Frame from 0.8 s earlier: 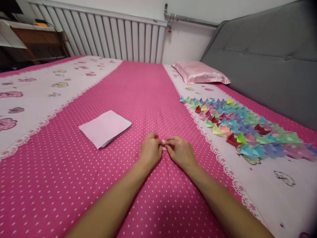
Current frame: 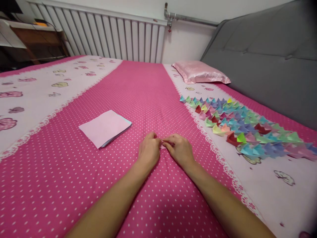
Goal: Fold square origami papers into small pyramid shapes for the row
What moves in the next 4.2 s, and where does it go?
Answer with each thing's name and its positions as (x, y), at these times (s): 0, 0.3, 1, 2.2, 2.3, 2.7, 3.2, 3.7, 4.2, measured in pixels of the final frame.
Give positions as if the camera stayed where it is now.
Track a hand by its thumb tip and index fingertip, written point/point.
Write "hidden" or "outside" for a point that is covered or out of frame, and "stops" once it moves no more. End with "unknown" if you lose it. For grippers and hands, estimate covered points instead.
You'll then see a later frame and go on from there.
small folded pink origami paper: (163, 145) (164, 144) (163, 145) (163, 146) (164, 146) (162, 141) (162, 143) (185, 107) (185, 101)
left hand: (160, 142)/(161, 145) (159, 142)/(161, 143) (163, 144)/(163, 145) (160, 143)/(161, 147) (160, 143)/(161, 147) (162, 141)/(161, 141) (141, 142)/(144, 140) (143, 142)/(145, 141) (145, 144)/(146, 143)
right hand: (165, 143)/(163, 142) (165, 141)/(163, 142) (164, 144)/(163, 144) (167, 143)/(164, 146) (167, 143)/(164, 145) (165, 144)/(163, 138) (170, 145)/(167, 144) (190, 112)/(186, 111) (189, 103)/(187, 104)

